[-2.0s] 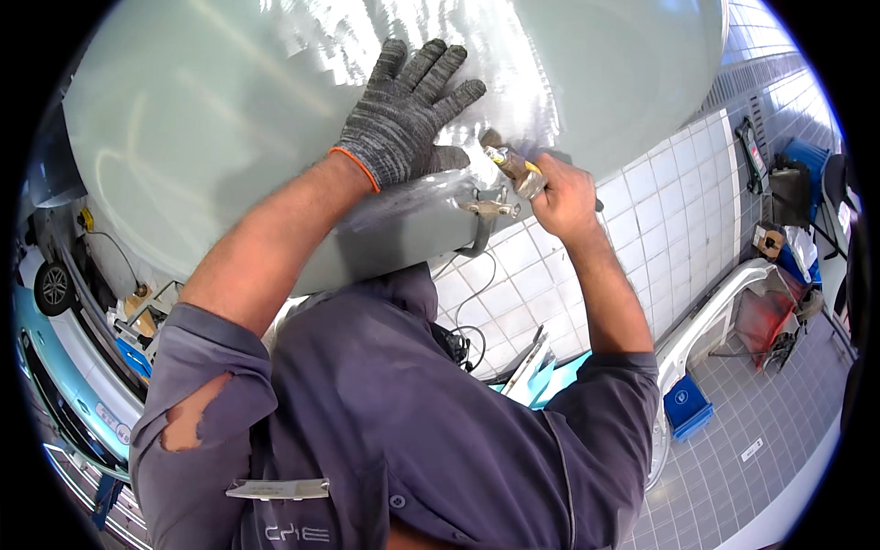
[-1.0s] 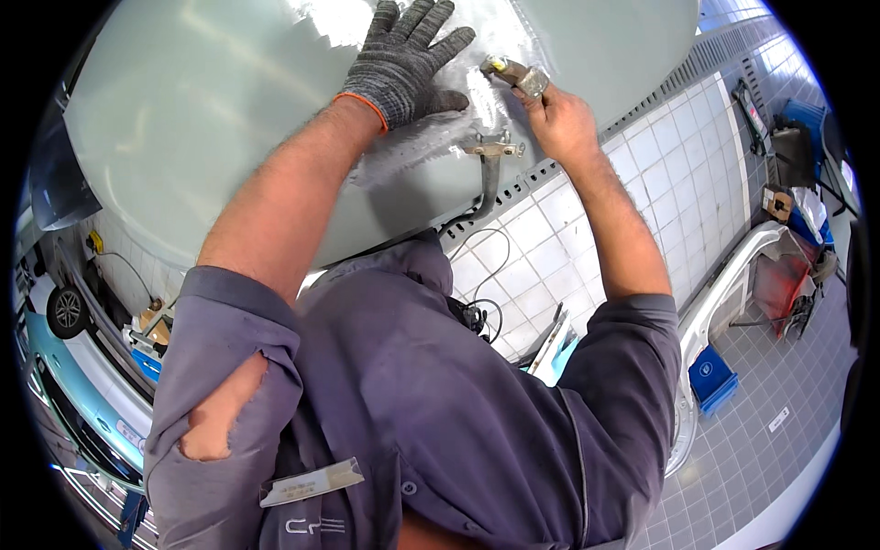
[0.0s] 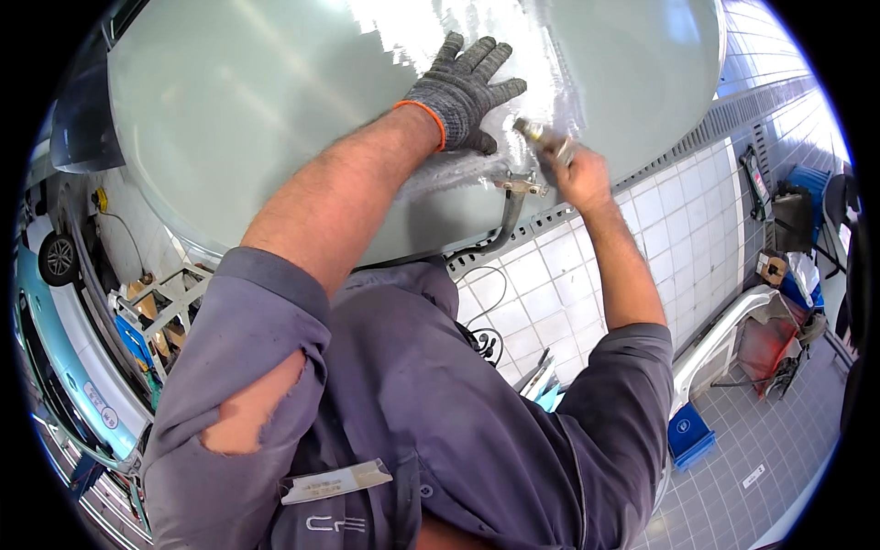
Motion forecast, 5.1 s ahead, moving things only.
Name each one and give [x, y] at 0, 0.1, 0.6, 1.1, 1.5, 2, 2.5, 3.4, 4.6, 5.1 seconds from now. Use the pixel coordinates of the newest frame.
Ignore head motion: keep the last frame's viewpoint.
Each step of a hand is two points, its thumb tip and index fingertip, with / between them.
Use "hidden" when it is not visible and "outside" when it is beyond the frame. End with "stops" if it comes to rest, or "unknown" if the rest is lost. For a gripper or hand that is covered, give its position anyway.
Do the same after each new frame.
yellow-handled hammer: [553, 147] [567, 134] [553, 132] [601, 227] [570, 264] [226, 122] [255, 119] [261, 137] [261, 135] [276, 115]
left hand: [490, 139]/[519, 82] [491, 136]/[520, 81] [496, 131]/[521, 78] [506, 159]/[537, 119] [462, 223]/[479, 169] [234, 147]/[255, 126] [239, 151]/[265, 136] [255, 170]/[269, 161] [272, 168]/[273, 159] [281, 149]/[306, 137]
right hand: [553, 150]/[560, 147] [557, 145]/[564, 144] [553, 133]/[560, 128] [640, 235]/[601, 231] [563, 268]/[538, 259] [433, 91]/[516, 111] [477, 94]/[543, 132] [491, 33]/[567, 69] [506, 89]/[561, 137] [400, 110]/[457, 120]

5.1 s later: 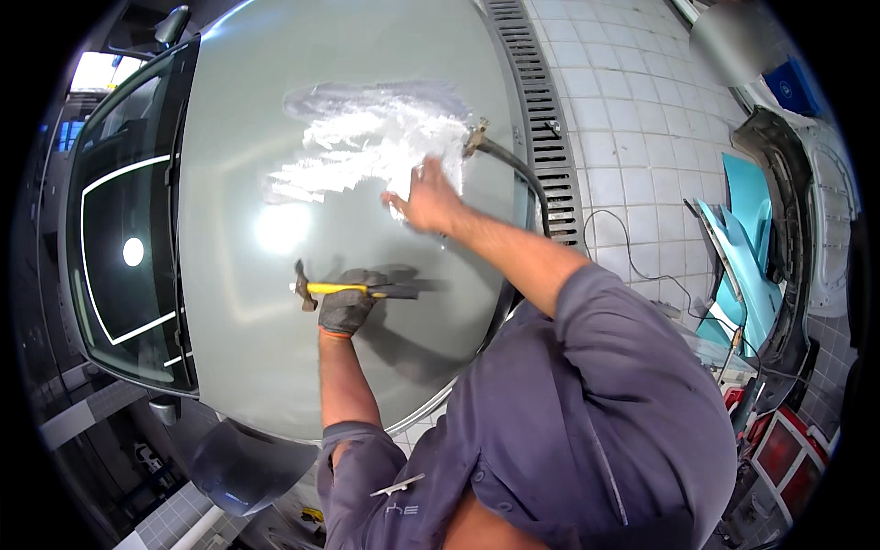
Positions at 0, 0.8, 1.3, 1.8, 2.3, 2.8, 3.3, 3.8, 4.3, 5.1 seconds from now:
yellow-handled hammer: [346, 289] [474, 116] [481, 119] [469, 114] [533, 120] [719, 351] [704, 472] [709, 440] stops
dent puller gun with orange slide weight: hidden hidden hidden hidden hidden hidden [691, 418] [681, 398] [696, 420] [622, 239]
left hand: [366, 290]/[371, 272] [460, 151]/[412, 126] [451, 151]/[408, 125] [449, 152]/[402, 131] [458, 142]/[440, 114] [463, 187]/[441, 149] [469, 208]/[431, 180] [687, 365]/[698, 348] [728, 366]/[725, 361] [566, 173]/[586, 194]
right hand: [386, 201]/[415, 172] [476, 119]/[483, 118] [481, 124]/[487, 122] [471, 114]/[477, 111] [535, 121]/[545, 140] [718, 346]/[707, 356] [699, 467]/[698, 472] [652, 473]/[639, 472] [648, 482]/[650, 469] [707, 369]/[705, 338]

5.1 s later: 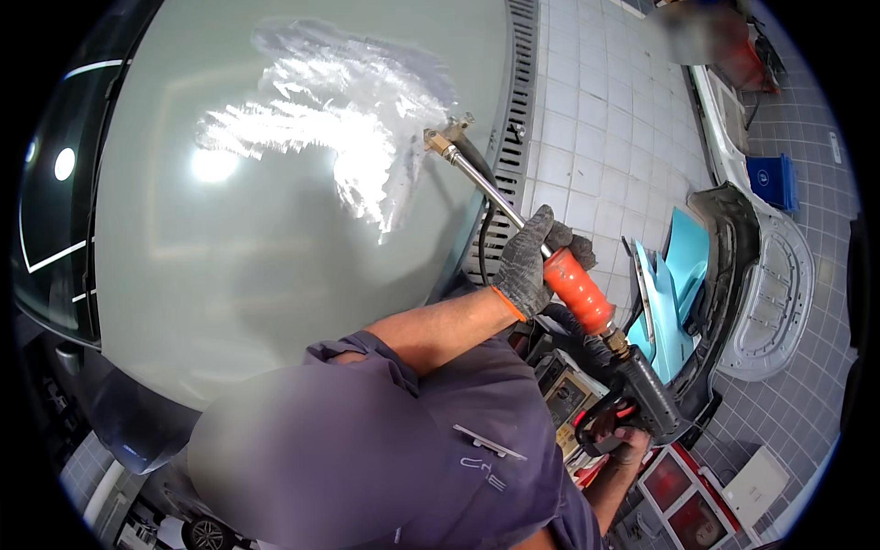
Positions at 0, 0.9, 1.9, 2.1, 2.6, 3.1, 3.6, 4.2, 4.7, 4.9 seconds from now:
dent puller gun with orange slide weight: [577, 290] [568, 262] [552, 256] [536, 264] [578, 290] [561, 265] [563, 271] [555, 265] [575, 258] [569, 246]
left hand: [546, 208]/[560, 237] [528, 188]/[540, 206] [467, 157]/[490, 186] [465, 158]/[471, 188] [500, 179]/[499, 218] [486, 162]/[486, 197] [533, 199]/[542, 208] [468, 164]/[481, 195] [494, 161]/[502, 184] [492, 153]/[497, 176]
right hand: [623, 427]/[627, 397] [635, 417]/[635, 386] [628, 405]/[610, 381] [611, 419]/[618, 382] [634, 435]/[646, 390] [639, 422]/[637, 392] [642, 422]/[634, 392] [632, 418]/[624, 386] [642, 416]/[640, 382] [639, 413]/[638, 379]

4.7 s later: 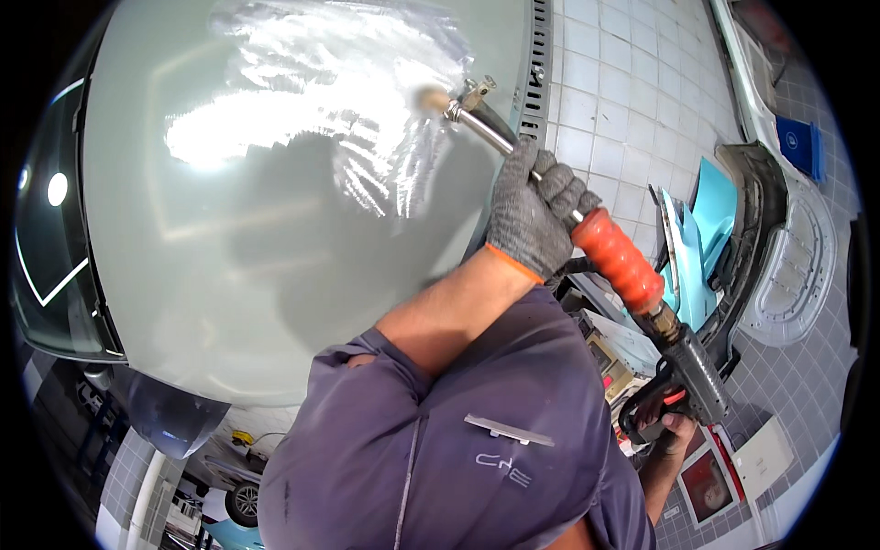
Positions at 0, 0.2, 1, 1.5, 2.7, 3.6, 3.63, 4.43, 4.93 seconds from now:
dent puller gun with orange slide weight: [617, 260] [612, 249] [608, 244] [583, 251] [593, 262] [609, 290] [615, 277] [600, 240] [602, 256]
left hand: [526, 141]/[538, 174] [523, 130]/[530, 163] [564, 142]/[578, 160] [481, 115]/[500, 168] [567, 188]/[576, 207] [527, 163]/[539, 205] [536, 157]/[551, 195] [566, 160]/[577, 173] [506, 134]/[535, 170]
right hand: [665, 418]/[668, 380] [663, 419]/[666, 380] [662, 412]/[661, 378] [642, 413]/[652, 377] [658, 425]/[661, 390] [654, 424]/[660, 389] [655, 425]/[663, 389] [660, 414]/[664, 380] [660, 407]/[649, 379]

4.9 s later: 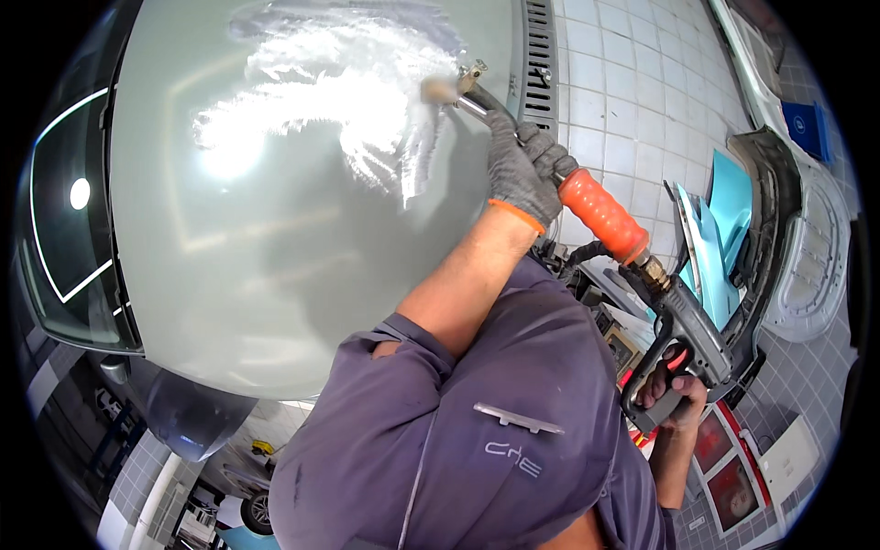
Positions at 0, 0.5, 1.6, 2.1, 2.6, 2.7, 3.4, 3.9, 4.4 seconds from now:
dent puller gun with orange slide weight: [602, 214] [609, 202] [600, 202] [580, 193] [593, 220] [592, 227] [702, 469] [640, 441] [637, 430]
left hand: [498, 108]/[528, 138] [518, 108]/[534, 132] [526, 118]/[532, 142] [550, 131]/[560, 136] [489, 114]/[514, 138] [493, 113]/[518, 140] [729, 384]/[732, 373] [668, 398]/[665, 397] [466, 262]/[456, 243]
right hand: [682, 380]/[667, 351] [689, 380]/[684, 348] [694, 382]/[689, 346] [687, 390]/[683, 353] [686, 369]/[663, 350] [672, 366]/[651, 351] [598, 502]/[606, 476] [576, 454]/[572, 447] [557, 410]/[548, 407]

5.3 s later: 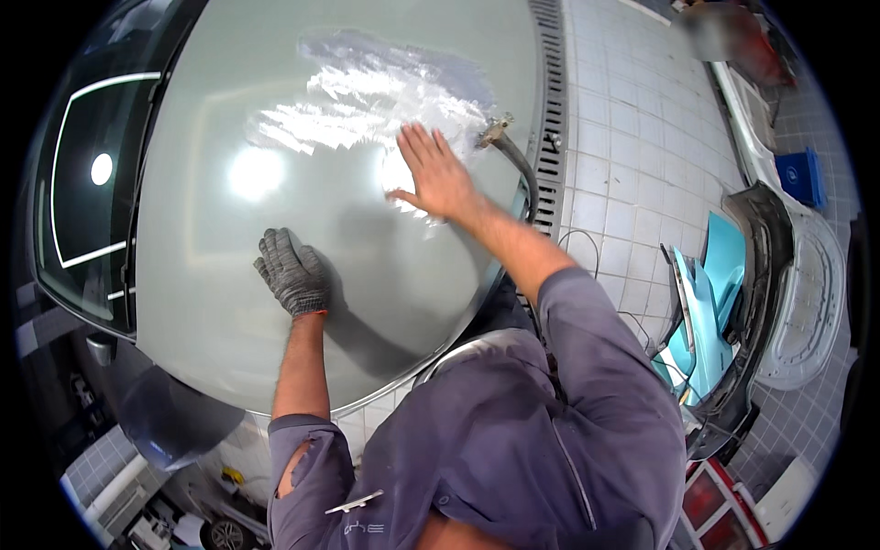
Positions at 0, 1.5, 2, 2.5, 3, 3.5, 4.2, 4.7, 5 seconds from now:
yellow-handled hammer: [632, 485] [632, 485] [632, 485] [632, 485] [640, 461] [683, 464] [512, 137] [473, 129] [468, 130]
left hand: [302, 247]/[283, 230] [300, 258]/[287, 245] [303, 259]/[282, 243] [291, 222]/[273, 209] [331, 252]/[322, 230] [382, 266]/[359, 233] [459, 169]/[448, 121] [425, 153]/[405, 117] [419, 148]/[403, 119]
right hand: [391, 193]/[405, 136] [363, 141]/[414, 99] [324, 137]/[360, 85] [434, 284]/[442, 273] [638, 459]/[642, 462] [681, 460]/[685, 460] [508, 155]/[509, 125] [468, 140]/[477, 108] [465, 135]/[474, 109]

